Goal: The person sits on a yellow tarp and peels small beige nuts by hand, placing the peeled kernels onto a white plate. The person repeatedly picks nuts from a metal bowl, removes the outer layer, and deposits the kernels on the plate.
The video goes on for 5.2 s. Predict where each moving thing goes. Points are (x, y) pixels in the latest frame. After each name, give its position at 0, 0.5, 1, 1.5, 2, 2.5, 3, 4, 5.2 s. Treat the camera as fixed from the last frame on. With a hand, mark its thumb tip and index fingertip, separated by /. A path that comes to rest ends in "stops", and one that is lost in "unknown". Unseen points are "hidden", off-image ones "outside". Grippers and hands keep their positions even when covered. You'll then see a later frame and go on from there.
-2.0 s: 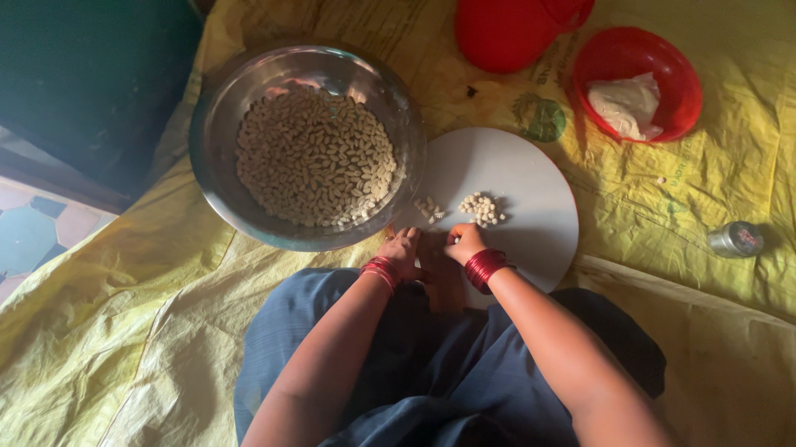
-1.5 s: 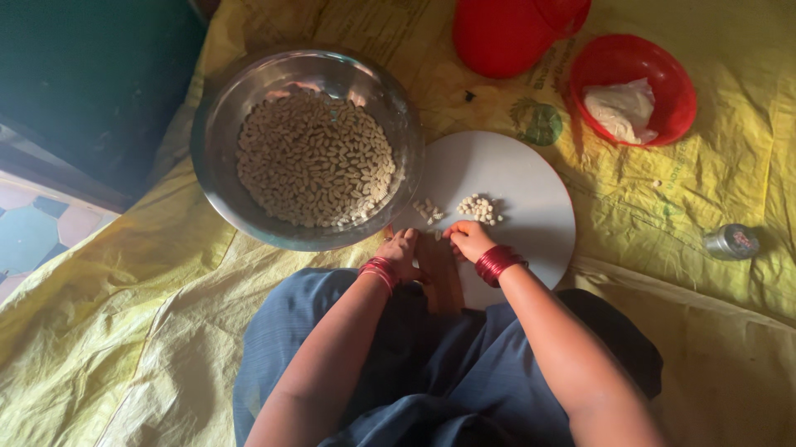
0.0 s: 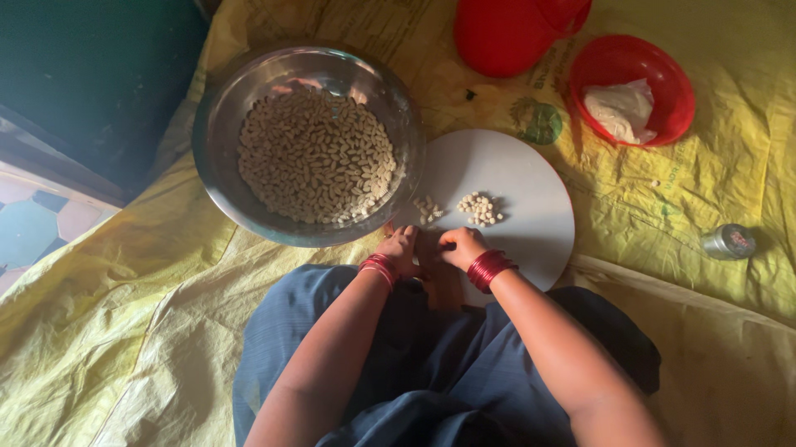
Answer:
small beige dough piece: hidden hidden hidden hidden hidden (487, 222) (470, 227) (446, 241) hidden
right hand: (439, 257)/(441, 248) (440, 240)/(449, 240) (454, 240)/(445, 239) (454, 237)/(439, 228) (457, 230)/(440, 209) (494, 219)/(489, 216) (470, 234)/(470, 226) (444, 249)/(448, 246) (496, 210)/(491, 204)

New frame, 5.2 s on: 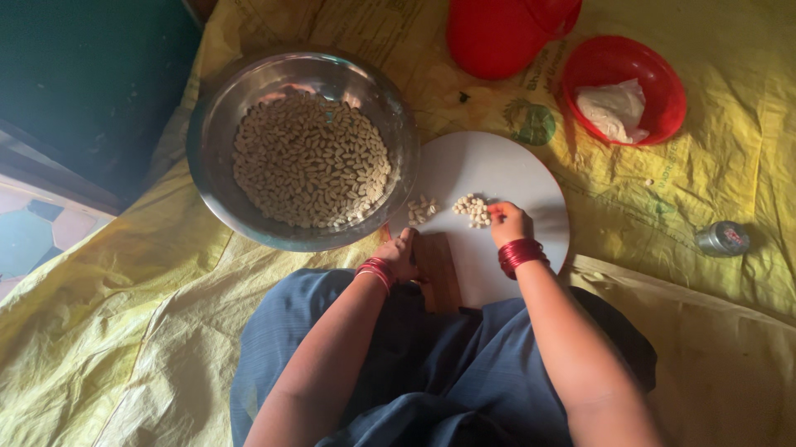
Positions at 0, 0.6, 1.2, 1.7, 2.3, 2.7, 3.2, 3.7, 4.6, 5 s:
small beige dough piece: (490, 216) (470, 230) (443, 242) (435, 241) hidden hidden hidden hidden hidden hidden
small beige dough piece: hidden hidden hidden hidden hidden (478, 225) (460, 235) (446, 243) hidden hidden
right hand: (494, 212)/(488, 206) (462, 230)/(465, 227) (443, 253)/(444, 244) (440, 234)/(445, 236) (475, 216)/(465, 211) (481, 227)/(479, 222) (457, 236)/(454, 231) (441, 256)/(449, 249) (460, 224)/(450, 220) (490, 224)/(499, 213)

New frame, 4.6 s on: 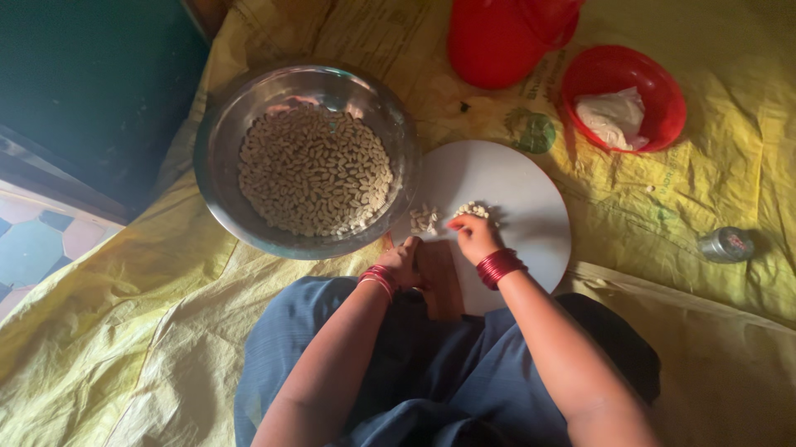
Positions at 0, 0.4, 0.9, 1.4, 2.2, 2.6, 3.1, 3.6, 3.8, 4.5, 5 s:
small beige dough piece: hidden (495, 224) (470, 238) (443, 250) (434, 246) hidden hidden hidden hidden hidden hidden
small beige dough piece: hidden hidden hidden hidden hidden hidden (488, 222) (446, 249) (441, 253) (436, 253) (433, 258)
left hand: (430, 290)/(417, 240) (428, 288)/(416, 240) (427, 288)/(416, 238) (428, 289)/(415, 241) (430, 285)/(406, 245) (429, 281)/(404, 270) (430, 280)/(403, 268) (430, 284)/(404, 252) (430, 284)/(405, 237) (430, 286)/(412, 243) (429, 286)/(410, 241)
right hand: (460, 230)/(451, 226) (491, 230)/(500, 218) (464, 239)/(465, 235) (440, 262)/(445, 253) (447, 247)/(443, 246) (481, 217)/(475, 209) (488, 226)/(494, 224) (447, 251)/(446, 247) (439, 264)/(441, 256) (441, 246)/(448, 247) (447, 263)/(441, 257)

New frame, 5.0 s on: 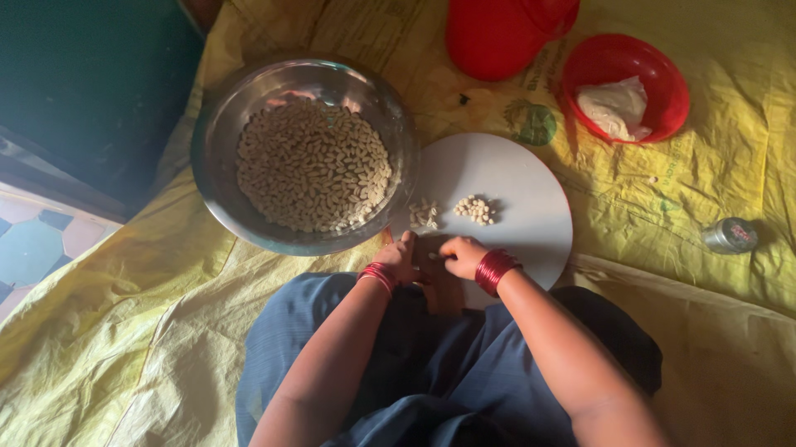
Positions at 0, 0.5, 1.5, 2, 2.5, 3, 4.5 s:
small beige dough piece: hidden hidden hidden hidden hidden (485, 224) (457, 238)
right hand: (448, 261)/(442, 255) (508, 217)/(506, 216) (440, 263)/(442, 254) (444, 238)/(448, 241) (459, 229)/(450, 222) (482, 226)/(485, 221) (459, 237)/(458, 233)

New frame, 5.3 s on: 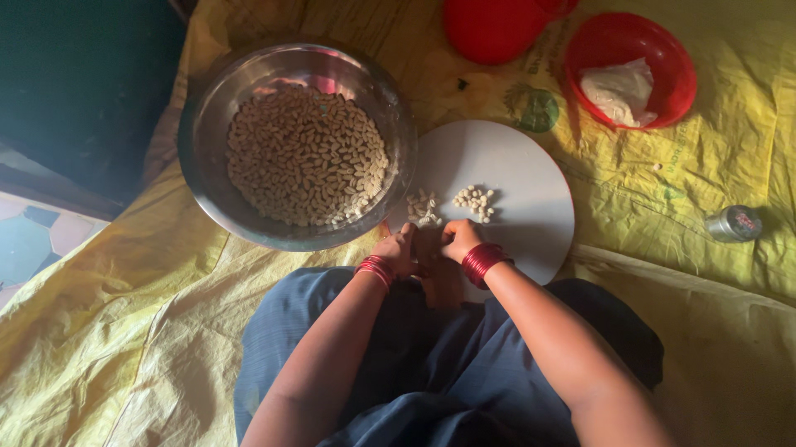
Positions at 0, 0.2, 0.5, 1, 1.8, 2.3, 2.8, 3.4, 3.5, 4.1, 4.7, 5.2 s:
small beige dough piece: hidden hidden hidden (476, 209) (445, 243) (437, 252) (435, 241) hidden hidden hidden hidden hidden
small beige dough piece: hidden hidden hidden hidden hidden hidden hidden hidden (491, 213) (478, 225) (450, 221) (441, 244)
right hand: (443, 248)/(446, 243) (439, 238)/(444, 237) (448, 233)/(444, 234) (475, 212)/(472, 208) (443, 255)/(442, 244) (442, 249)/(452, 236) (449, 244)/(448, 239) (506, 210)/(506, 209) (494, 214)/(496, 213) (485, 217)/(486, 217) (456, 222)/(448, 217) (441, 249)/(440, 242)

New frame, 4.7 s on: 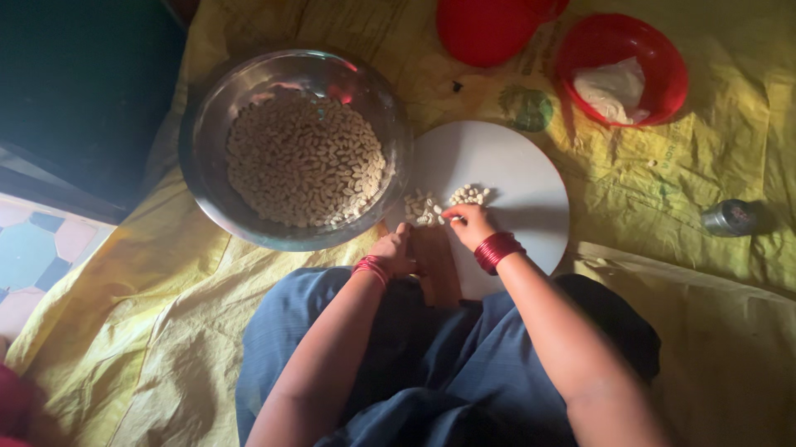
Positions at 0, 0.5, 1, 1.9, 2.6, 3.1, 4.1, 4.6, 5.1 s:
small beige dough piece: (448, 220) (439, 243) (442, 245) hidden hidden hidden hidden hidden hidden
small beige dough piece: hidden hidden hidden hidden (474, 219) (478, 215) (444, 241) (436, 242) hidden
right hand: (453, 221)/(445, 216) (439, 248)/(438, 241) (435, 261)/(444, 249) (439, 245)/(431, 241) (470, 222)/(471, 215) (476, 204)/(477, 201) (436, 254)/(445, 244) (437, 219)/(443, 220) (443, 221)/(446, 218)

